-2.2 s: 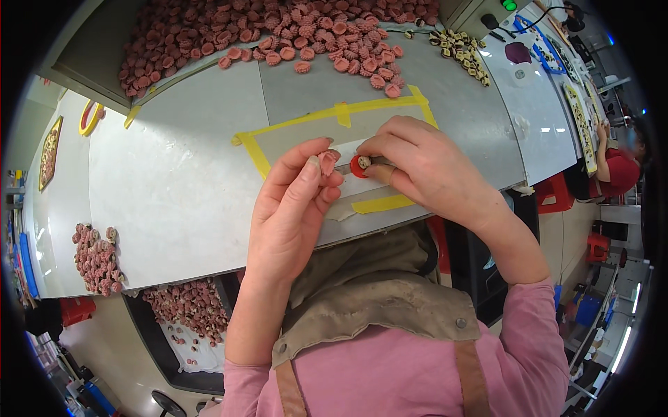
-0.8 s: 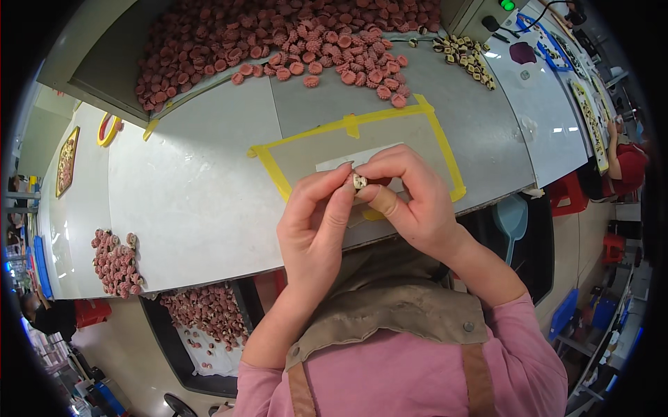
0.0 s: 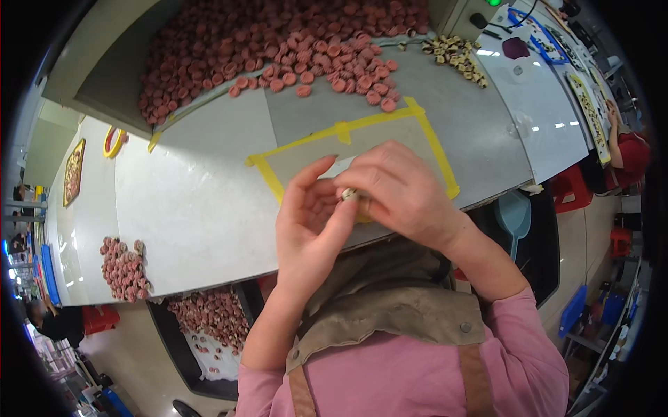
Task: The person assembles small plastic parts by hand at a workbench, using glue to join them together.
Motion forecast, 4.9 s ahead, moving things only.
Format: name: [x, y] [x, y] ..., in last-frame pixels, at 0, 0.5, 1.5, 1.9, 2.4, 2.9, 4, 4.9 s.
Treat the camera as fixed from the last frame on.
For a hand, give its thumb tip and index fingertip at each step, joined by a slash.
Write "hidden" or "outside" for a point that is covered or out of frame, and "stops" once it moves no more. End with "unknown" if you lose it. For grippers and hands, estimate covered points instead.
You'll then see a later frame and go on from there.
pink bumpy plastic shell: [304, 91] [304, 91] [286, 150] [316, 175] [317, 178] [320, 177] [342, 194] hidden
cream and brown plastic insert: [402, 47] [402, 47] [405, 141] [396, 143] [359, 183] [359, 175] [350, 195] hidden
left hand: [353, 204]/[326, 156] [136, 259]/[127, 251] [268, 143]/[284, 133] [299, 179]/[313, 154] [299, 186]/[311, 158] [302, 184]/[316, 157] [358, 203]/[321, 156] [141, 247]/[125, 238]
right hand: [355, 200]/[348, 179] [418, 57]/[413, 46] [417, 146]/[411, 134] [408, 146]/[400, 135] [371, 188]/[366, 176] [371, 180]/[364, 168] [349, 203]/[343, 182] [427, 50]/[423, 40]

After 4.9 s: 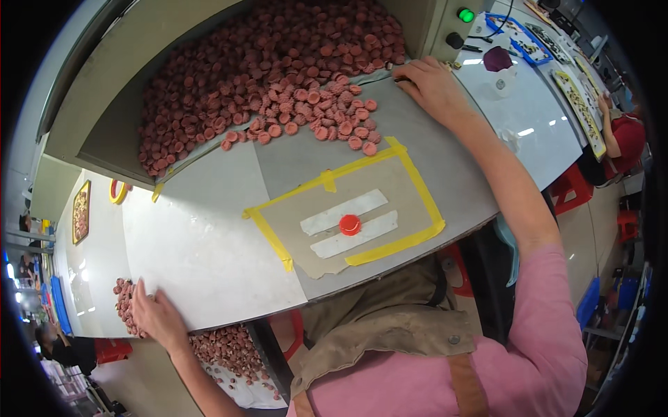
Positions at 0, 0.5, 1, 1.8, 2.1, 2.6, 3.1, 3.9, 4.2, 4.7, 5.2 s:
pink bumpy plastic shell: [263, 138] [267, 175] [274, 222] [300, 229] [301, 229] [308, 230] [308, 232] [327, 246] hidden hidden hidden
cream and brown plastic insert: hidden hidden [399, 163] [342, 227] [347, 226] [340, 224] [311, 236] [332, 248] [307, 241] hidden hidden
pink bumpy plastic shell: [227, 145] [227, 145] [227, 145] [227, 145] [227, 145] [227, 145] [227, 145] [227, 145] [227, 145] [227, 145] [249, 169]
left hand: [153, 291]/[138, 282] [269, 151]/[265, 139] [272, 229]/[275, 210] [286, 242]/[291, 214] [288, 242]/[294, 215] [287, 238]/[301, 214] [294, 240]/[302, 217] [337, 255]/[309, 217] [313, 251]/[300, 223] [141, 294]/[132, 288] [244, 155]/[235, 145]
right hand: [404, 82]/[399, 71] [403, 171]/[400, 163] [408, 169]/[404, 155] [353, 230]/[343, 219] [358, 230]/[345, 221] [350, 231]/[340, 219] [319, 243]/[311, 226] [333, 253]/[324, 243] [347, 250]/[329, 228] [426, 153]/[423, 145] [414, 100]/[413, 92]

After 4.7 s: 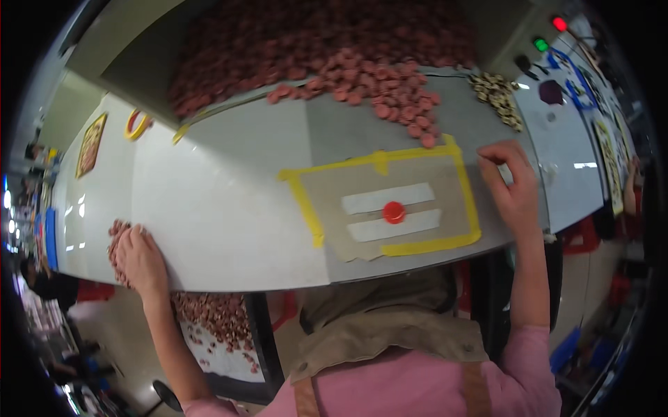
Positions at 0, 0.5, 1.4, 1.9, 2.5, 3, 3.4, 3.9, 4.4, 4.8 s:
pink bumpy plastic shell: [273, 97] [297, 127] [359, 210] [351, 211] [349, 211] [354, 209] [365, 216] [371, 217] [383, 236] [371, 230]
cream and brown plastic insert: hidden hidden [434, 194] [417, 203] [393, 214] [394, 216] [397, 212] [380, 219] [391, 237] [379, 231]
left hand: [143, 235]/[134, 226] [299, 111]/[293, 97] [349, 211]/[360, 187] [333, 213]/[347, 187] [332, 216]/[346, 189] [339, 218]/[349, 188] [348, 220]/[359, 194] [363, 227]/[373, 206] [381, 245]/[363, 190] [385, 242]/[363, 194]
right hand: [487, 164]/[487, 155] [481, 109]/[481, 101] [442, 198]/[434, 185] [445, 197]/[433, 185] [406, 223]/[394, 203] [408, 225]/[399, 211] [409, 221]/[404, 208] [386, 228]/[383, 211] [378, 251]/[380, 223] [375, 235]/[373, 221]

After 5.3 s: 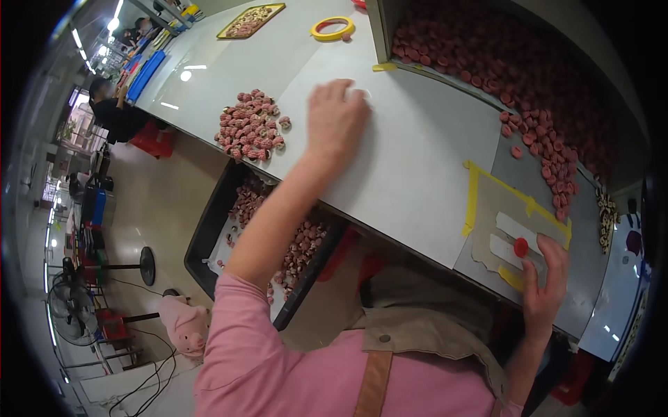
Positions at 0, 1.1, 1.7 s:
translucent glue bottle: hidden [634, 271] [556, 277]
left hand: [362, 107]/[357, 97] [524, 140]/[539, 140] [514, 141]/[530, 136]
right hand: [529, 263]/[539, 240] [631, 264]/[631, 267] [544, 294]/[563, 273]

